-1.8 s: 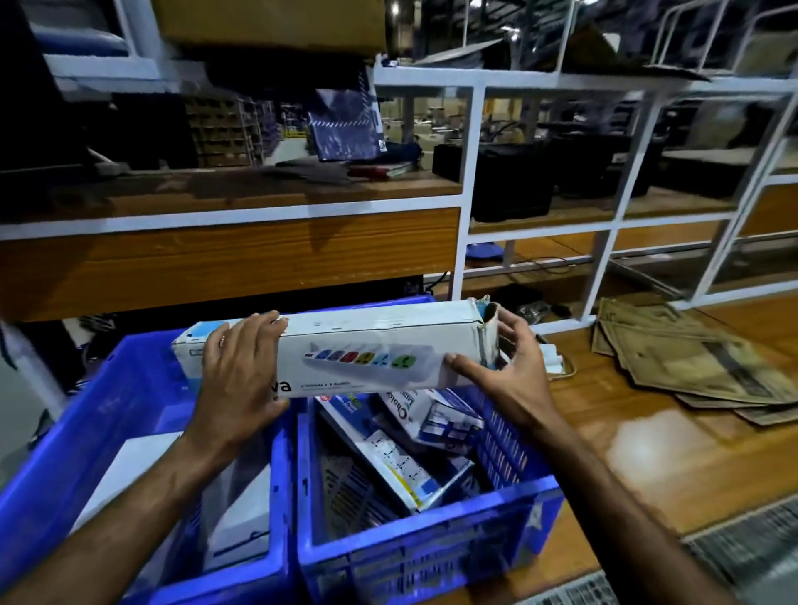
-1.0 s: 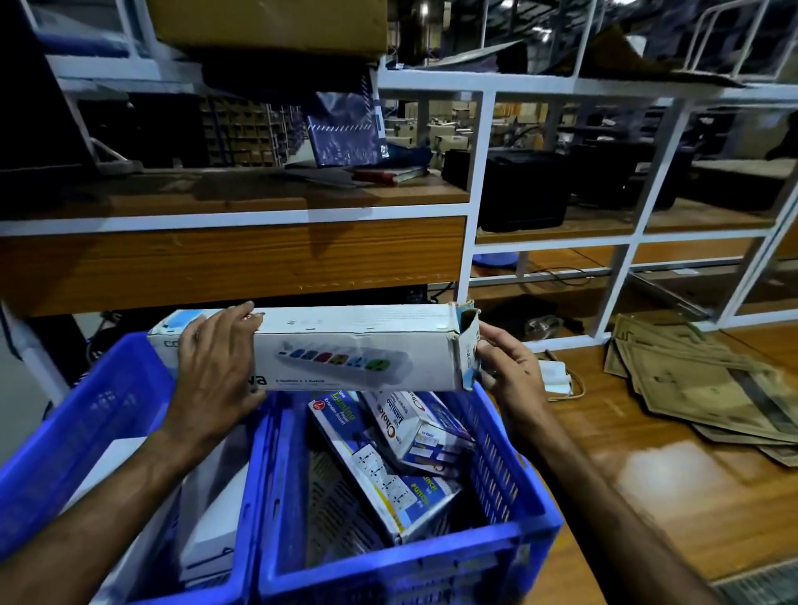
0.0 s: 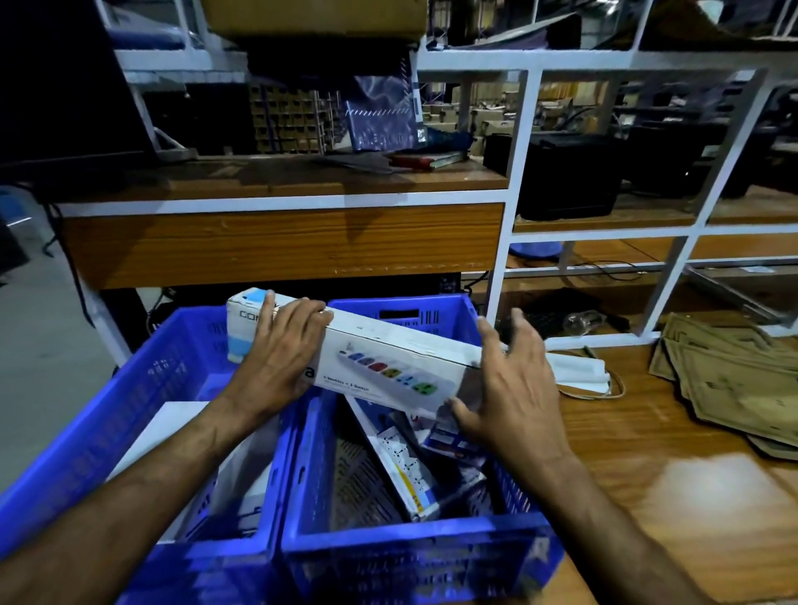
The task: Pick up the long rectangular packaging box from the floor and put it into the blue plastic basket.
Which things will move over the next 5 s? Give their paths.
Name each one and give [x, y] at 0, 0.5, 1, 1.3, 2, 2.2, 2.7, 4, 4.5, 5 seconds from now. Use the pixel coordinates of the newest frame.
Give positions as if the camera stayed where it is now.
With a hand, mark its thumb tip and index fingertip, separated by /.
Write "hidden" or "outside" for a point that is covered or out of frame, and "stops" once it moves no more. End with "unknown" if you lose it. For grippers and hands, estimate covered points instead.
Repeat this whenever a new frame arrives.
long white Viva power strip box: [359, 355] [376, 352] [383, 357] [378, 388] [375, 398] [374, 401] [378, 419] stops
left hand: [303, 383]/[324, 319] [337, 373]/[371, 319] [363, 330]/[387, 319] [363, 365]/[384, 353] [364, 384]/[380, 352] [362, 389]/[368, 355] [302, 521]/[257, 472] unknown
right hand: [442, 397]/[489, 312] [415, 413]/[424, 346] [375, 408]/[403, 356] [376, 441]/[399, 390] [359, 415]/[399, 371] [374, 414]/[397, 369] [356, 495]/[355, 423] unknown

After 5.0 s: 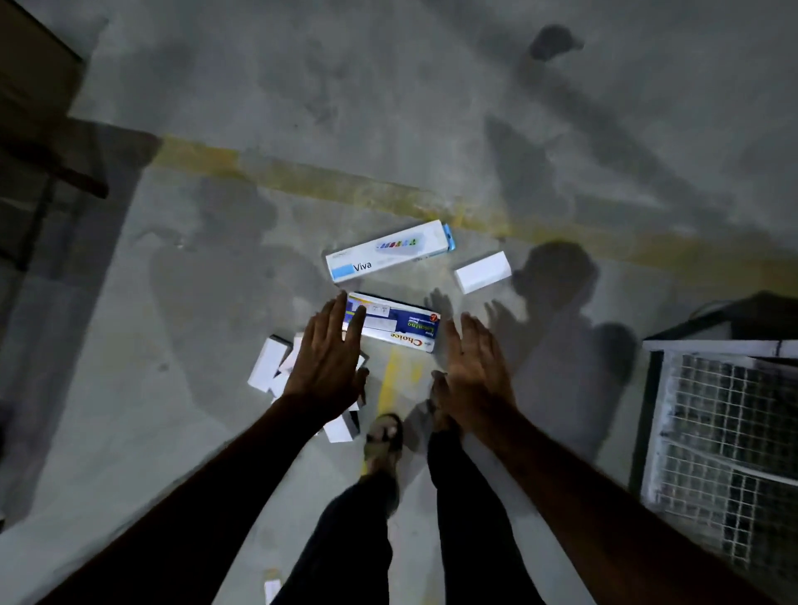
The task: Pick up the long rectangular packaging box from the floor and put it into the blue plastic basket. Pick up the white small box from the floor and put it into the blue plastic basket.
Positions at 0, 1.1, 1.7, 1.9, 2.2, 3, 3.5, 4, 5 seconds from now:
blue and white Choice extension socket box: [390, 322] [410, 314] [612, 357] outside hidden hidden hidden hidden hidden
left hand: [362, 381]/[354, 315] [380, 335]/[391, 287] [579, 564]/[727, 258] unknown
right hand: [436, 381]/[454, 328] [435, 351]/[445, 292] [791, 553]/outside unknown

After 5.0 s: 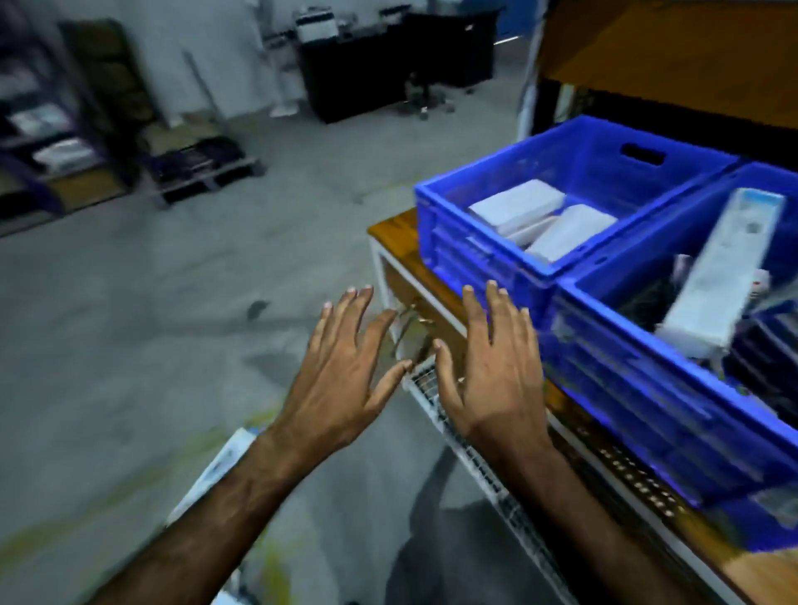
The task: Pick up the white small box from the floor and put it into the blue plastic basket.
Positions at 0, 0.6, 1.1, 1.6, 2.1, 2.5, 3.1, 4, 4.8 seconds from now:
small white box: hidden outside outside outside outside outside [160, 574] [229, 322] [493, 137]
small white box: hidden hidden outside outside outside [224, 604] [182, 538] [283, 311] [550, 143]
left hand: [405, 361]/[387, 314] [80, 593]/[56, 543] outside outside outside outside [161, 585]/outside [234, 352]/[194, 326] [491, 160]/[469, 126]
right hand: [447, 340]/[477, 292] [127, 542]/[160, 474] outside/[67, 593] outside/[136, 575] outside/[225, 583] outside/[243, 600] [184, 560]/[199, 538] [260, 342]/[300, 317] [522, 163]/[562, 166]

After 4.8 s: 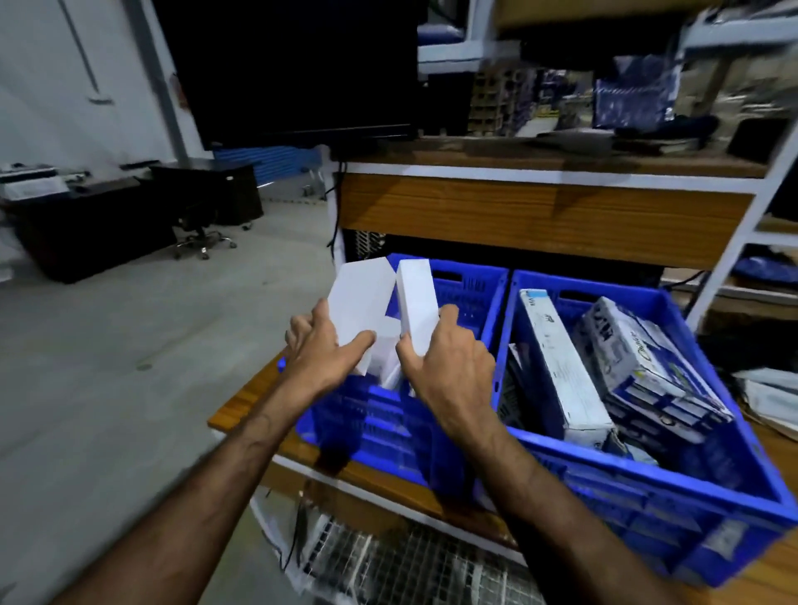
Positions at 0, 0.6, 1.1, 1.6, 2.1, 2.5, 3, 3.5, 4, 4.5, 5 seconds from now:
small white box: [359, 308] [366, 337] stops
small white box: [418, 306] [403, 343] [405, 355] stops
left hand: [370, 332]/[327, 301] [374, 357]/[353, 321] [392, 341]/[386, 298] [358, 348]/[350, 312] outside/[196, 578] outside unknown
right hand: [409, 332]/[443, 326] [390, 356]/[428, 335] [391, 345]/[419, 312] [367, 361]/[388, 323] [273, 590]/[269, 523] outside unknown

